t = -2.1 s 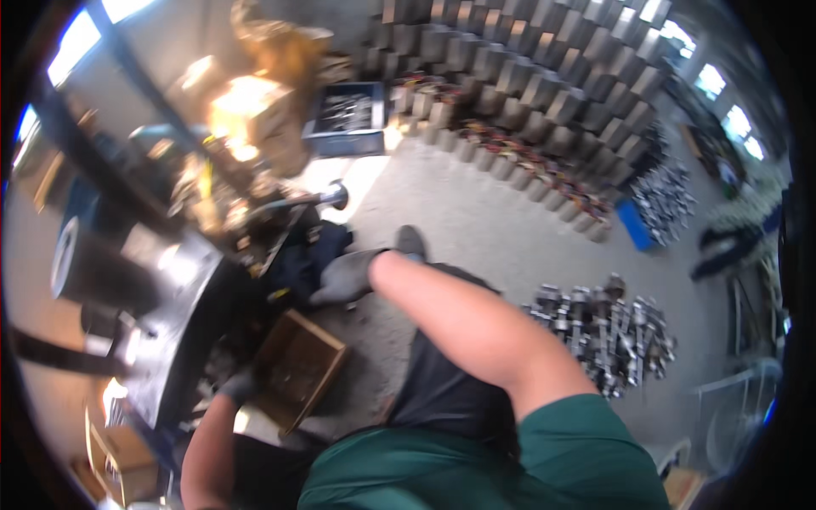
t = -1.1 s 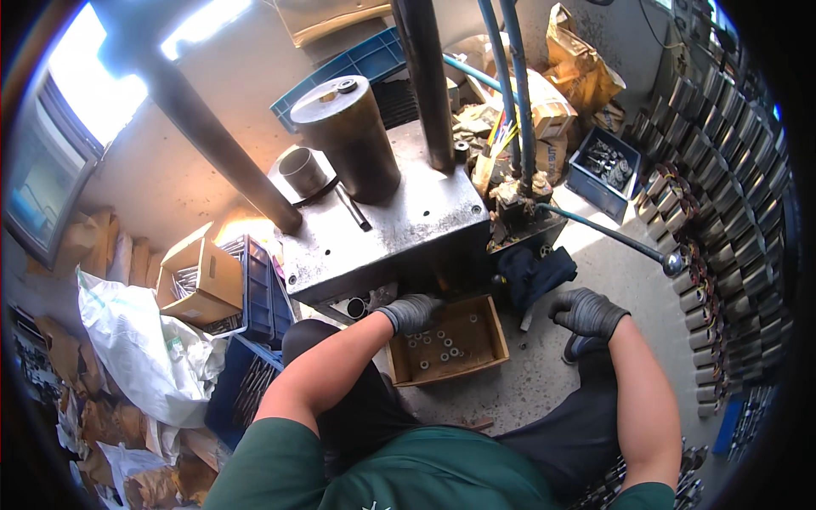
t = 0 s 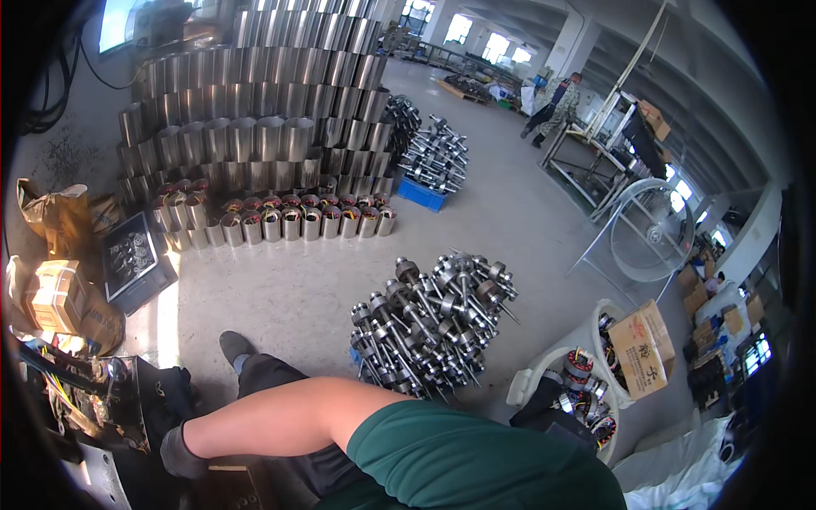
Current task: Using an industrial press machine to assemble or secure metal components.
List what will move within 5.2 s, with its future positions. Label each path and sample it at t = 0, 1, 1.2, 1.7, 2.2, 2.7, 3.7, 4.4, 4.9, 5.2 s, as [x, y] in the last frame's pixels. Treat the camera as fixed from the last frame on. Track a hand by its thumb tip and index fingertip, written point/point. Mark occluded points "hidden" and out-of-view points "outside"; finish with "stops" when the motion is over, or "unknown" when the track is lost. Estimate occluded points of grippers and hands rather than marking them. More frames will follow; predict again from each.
left hand: [205, 505]/[195, 490] outside outside/[224, 504] outside/[216, 500] [214, 509]/[209, 501] unknown
right hand: [197, 469]/[193, 466] [199, 484]/[179, 481] [198, 469]/[184, 471] [199, 472]/[177, 470] [207, 478]/[181, 475] [194, 438]/[191, 429] [202, 387]/[196, 399] [212, 397]/[186, 388] [209, 423]/[200, 417] [226, 460]/[221, 459]

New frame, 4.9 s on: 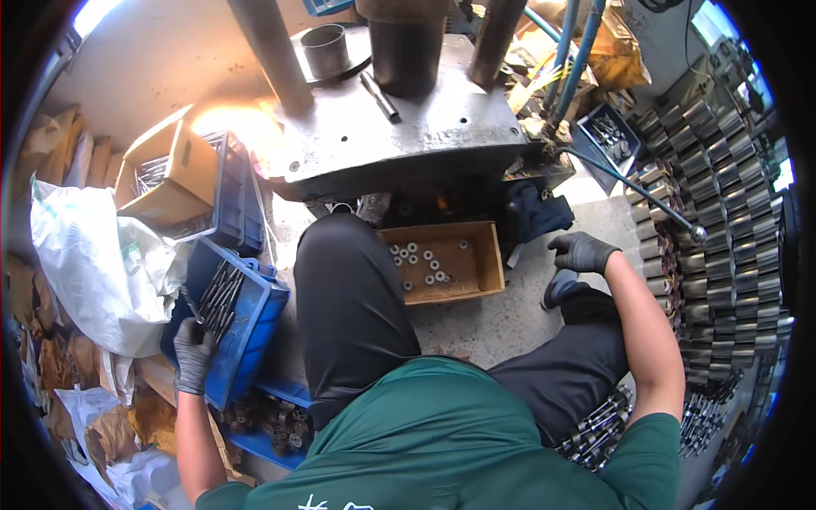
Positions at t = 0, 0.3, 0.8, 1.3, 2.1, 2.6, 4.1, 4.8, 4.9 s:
long stepped steel shaft: [192, 309] [319, 181] [489, 135] [460, 138] [435, 139] [437, 138] [443, 138] stops
left hand: [207, 329]/[204, 326] [296, 158]/[307, 151] [493, 170]/[493, 166] [479, 173]/[476, 171] [454, 155]/[460, 157] [457, 155]/[460, 158] [463, 160]/[466, 160] stops
right hand: [558, 261]/[552, 247] [523, 273]/[516, 264] [444, 276]/[437, 274] [442, 265]/[434, 257] [432, 264]/[430, 254] [452, 254]/[452, 244] unknown

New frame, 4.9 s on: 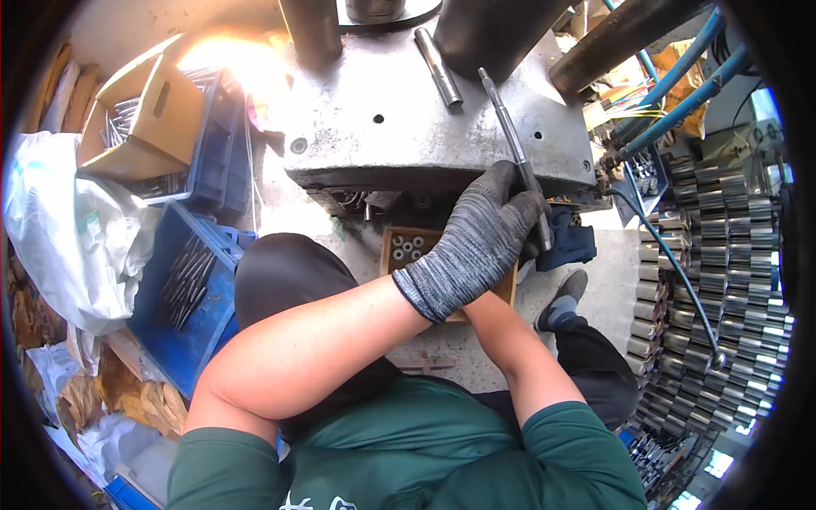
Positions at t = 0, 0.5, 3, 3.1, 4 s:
left hand: [537, 198]/[535, 194] [533, 200]/[528, 193] [453, 160]/[456, 155] [464, 224]/[470, 212] [471, 372]/[477, 369]

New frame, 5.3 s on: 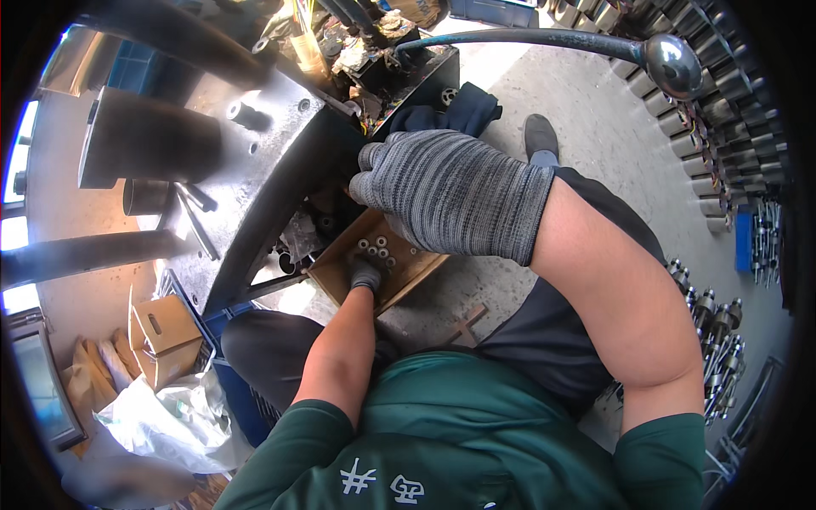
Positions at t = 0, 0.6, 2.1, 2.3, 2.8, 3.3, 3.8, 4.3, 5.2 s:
second stack of metal washers: [375, 251] [347, 261] [358, 254] hidden hidden hidden hidden hidden [371, 241]
left hand: [376, 256]/[372, 246] [365, 260]/[356, 257] [369, 250]/[358, 243] [367, 247]/[357, 242] [369, 240]/[363, 240] [363, 248]/[350, 246] [368, 248]/[358, 242] unknown
right hand: [374, 216]/[345, 196] [362, 235]/[341, 213] [384, 235]/[373, 222] [384, 238]/[372, 225] [378, 244]/[364, 230] [377, 244]/[366, 232] unknown

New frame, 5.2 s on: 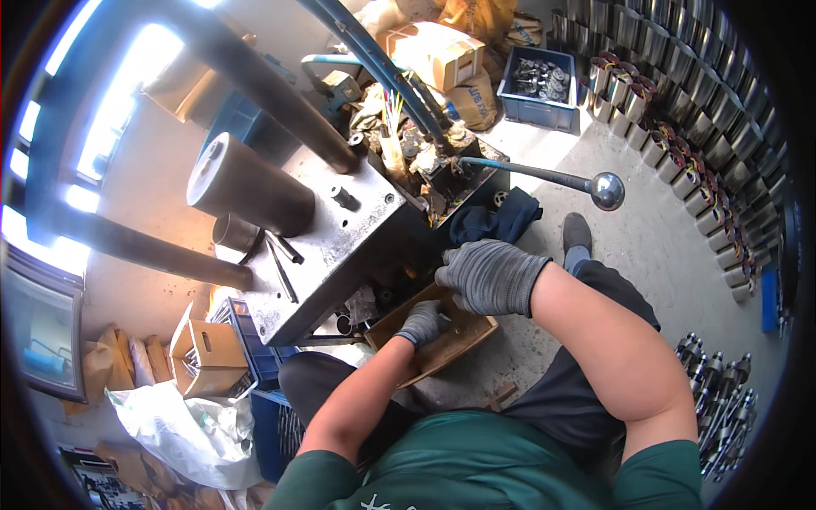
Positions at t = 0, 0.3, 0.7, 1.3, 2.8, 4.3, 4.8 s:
second stack of metal washers: [441, 316] [365, 263] [325, 224] hidden [323, 216] hidden hidden
left hand: [444, 319]/[442, 311] [374, 273]/[372, 259] [331, 227]/[324, 216] [348, 198]/[352, 176] [319, 190]/[337, 201] [319, 203]/[328, 204] unknown
right hand: [460, 298]/[455, 280] [466, 292]/[459, 274] [464, 291]/[457, 274] [461, 292]/[453, 275] [459, 294]/[452, 280] [425, 274]/[420, 260] [437, 266]/[432, 248]

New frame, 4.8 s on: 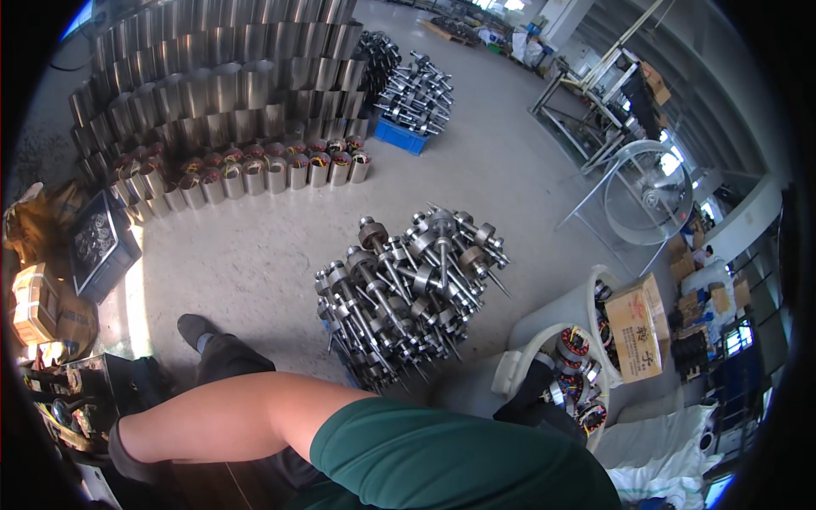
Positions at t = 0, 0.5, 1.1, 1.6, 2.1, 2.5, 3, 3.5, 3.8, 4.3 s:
open brown cardboard box: [210, 487] [210, 487] [229, 477] [233, 477] [222, 451] [187, 259] [224, 203] [268, 263] [244, 225] [269, 243]
right hand: [158, 475]/[147, 467] [154, 445]/[150, 432] [226, 446]/[218, 437] [246, 508]/[225, 484] [208, 464]/[198, 449] [158, 245]/[166, 229] [275, 224]/[258, 218] [307, 285]/[292, 281] [287, 246]/[270, 241] [304, 264]/[287, 257]

